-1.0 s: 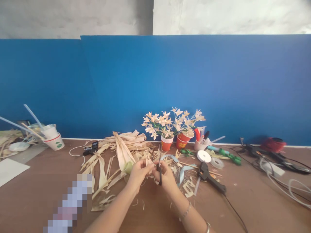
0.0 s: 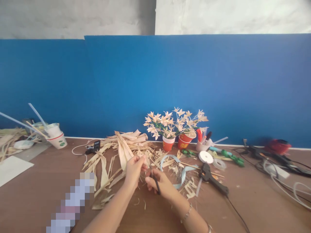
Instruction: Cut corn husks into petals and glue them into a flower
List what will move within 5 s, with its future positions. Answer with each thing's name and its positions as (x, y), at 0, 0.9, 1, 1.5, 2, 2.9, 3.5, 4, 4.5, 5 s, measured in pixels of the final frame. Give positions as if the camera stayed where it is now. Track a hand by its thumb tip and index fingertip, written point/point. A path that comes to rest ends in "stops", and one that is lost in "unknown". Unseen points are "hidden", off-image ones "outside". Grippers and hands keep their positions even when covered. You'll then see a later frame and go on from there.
small corn husk piece: (145, 161) (145, 159) (145, 159) (144, 159) (144, 159) (142, 160) (142, 160) (139, 157) stops
left hand: (146, 155)/(143, 162) (146, 155)/(143, 162) (146, 155)/(143, 162) (145, 153)/(143, 157) (144, 152)/(146, 151) (146, 154)/(148, 156) (145, 154)/(147, 156) (140, 154)/(141, 158) (140, 153)/(141, 158) (140, 153)/(142, 155)
right hand: (145, 178)/(148, 178) (146, 176)/(149, 178) (147, 175)/(150, 178) (148, 176)/(151, 181) (150, 181)/(153, 183) (153, 187)/(153, 189) (152, 188)/(153, 188) (150, 191)/(151, 190) stops

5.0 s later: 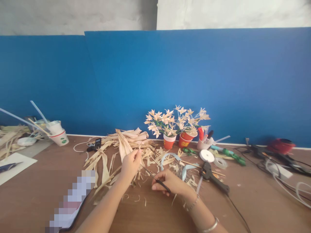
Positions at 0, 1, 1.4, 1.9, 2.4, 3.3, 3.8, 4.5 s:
black-handled scissors: (155, 179) (159, 176) (158, 176) (158, 175) (158, 174) (164, 165) (165, 164) (163, 165)
small corn husk piece: (140, 155) (140, 156) (143, 157) (142, 157) (142, 157) (152, 164) (144, 156) (154, 167)
left hand: (140, 151)/(143, 153) (142, 150)/(139, 156) (143, 150)/(139, 157) (143, 150)/(140, 157) (144, 151)/(141, 157) (153, 158)/(149, 162) (145, 153)/(143, 155) (155, 167)/(153, 162)
right hand: (152, 188)/(153, 189) (153, 185)/(156, 185) (153, 182)/(155, 184) (153, 182)/(155, 182) (153, 182)/(155, 182) (154, 167)/(158, 163) (158, 169)/(159, 163) (155, 169)/(158, 162)

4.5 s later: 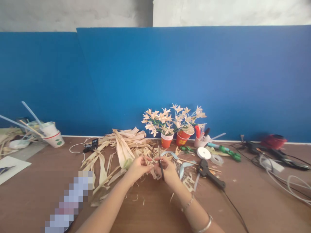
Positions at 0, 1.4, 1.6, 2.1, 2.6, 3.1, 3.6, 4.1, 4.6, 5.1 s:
black-handled scissors: (160, 164) (165, 163) (162, 164) (167, 158) (166, 159) (152, 174) (152, 172) (154, 171) (163, 164) (163, 164)
long pale corn husk: hidden (123, 143) (140, 152) (144, 160) (143, 160) (131, 157) (130, 158) (132, 158) (144, 155) (142, 152)
left hand: (153, 166)/(151, 161) (127, 146)/(122, 142) (144, 152)/(140, 149) (157, 167)/(155, 163) (155, 162)/(153, 162) (141, 151)/(139, 158) (141, 152)/(139, 157) (146, 154)/(143, 161) (153, 160)/(149, 166) (147, 155)/(145, 161)
right hand: (153, 168)/(156, 161) (159, 162)/(161, 156) (152, 165)/(156, 158) (159, 159)/(162, 157) (158, 159)/(161, 157) (143, 178)/(145, 174) (144, 175)/(148, 176) (145, 171)/(148, 173) (153, 166)/(157, 161) (153, 165)/(156, 162)

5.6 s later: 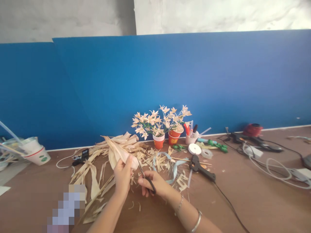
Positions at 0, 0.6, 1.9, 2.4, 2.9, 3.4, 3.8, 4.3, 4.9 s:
black-handled scissors: (145, 177) (145, 176) (148, 179) (147, 180) (147, 181) (149, 182) (149, 180) stops
right hand: (138, 181)/(140, 184) (139, 180)/(141, 183) (144, 188)/(147, 189) (144, 189)/(147, 191) (143, 190)/(146, 191) (142, 192)/(146, 190) (143, 191)/(147, 188) (143, 190)/(148, 188) (142, 188)/(147, 185)

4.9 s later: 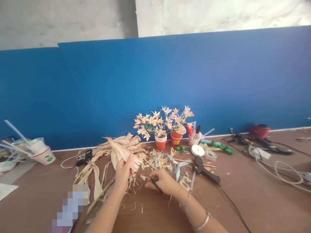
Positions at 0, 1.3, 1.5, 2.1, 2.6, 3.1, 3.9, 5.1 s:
black-handled scissors: (151, 179) (152, 180) (158, 180) (155, 181) (153, 180) (152, 179) (150, 178) (158, 180)
long pale corn husk: (125, 154) (126, 156) (125, 155) (127, 155) (126, 157) (127, 158) (129, 160) (135, 159)
left hand: (134, 155)/(133, 163) (135, 156)/(134, 164) (133, 156)/(132, 164) (135, 156)/(133, 166) (135, 156)/(133, 165) (137, 158)/(134, 167) (139, 160)/(138, 169) (141, 161)/(139, 168)
right hand: (144, 189)/(149, 186) (145, 187)/(150, 186) (152, 189)/(156, 190) (151, 190)/(156, 191) (148, 188)/(151, 188) (146, 187)/(150, 187) (141, 184)/(148, 185) (154, 188)/(158, 190)

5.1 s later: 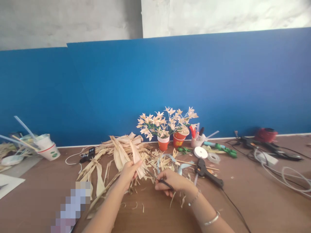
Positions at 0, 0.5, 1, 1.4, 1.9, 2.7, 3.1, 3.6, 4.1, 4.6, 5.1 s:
black-handled scissors: (160, 181) (160, 181) (159, 171) (159, 168) (162, 164) (151, 177) (151, 176) (153, 175) (153, 175) (155, 177) (155, 178)
left hand: (143, 160)/(141, 168) (144, 161)/(141, 169) (142, 157)/(139, 168) (151, 166)/(149, 169) (149, 163)/(148, 165) (143, 158)/(141, 162) (143, 158)/(142, 161) (143, 158)/(142, 161) (143, 158)/(142, 163) (143, 158)/(141, 167) (141, 158)/(139, 167)
right hand: (156, 189)/(159, 191) (157, 189)/(159, 190) (151, 179)/(155, 176) (149, 171)/(154, 166) (153, 167)/(157, 164) (143, 180)/(146, 180) (143, 179)/(147, 180) (145, 180)/(150, 181) (147, 182)/(151, 183) (149, 183)/(152, 184) (149, 185)/(153, 186)

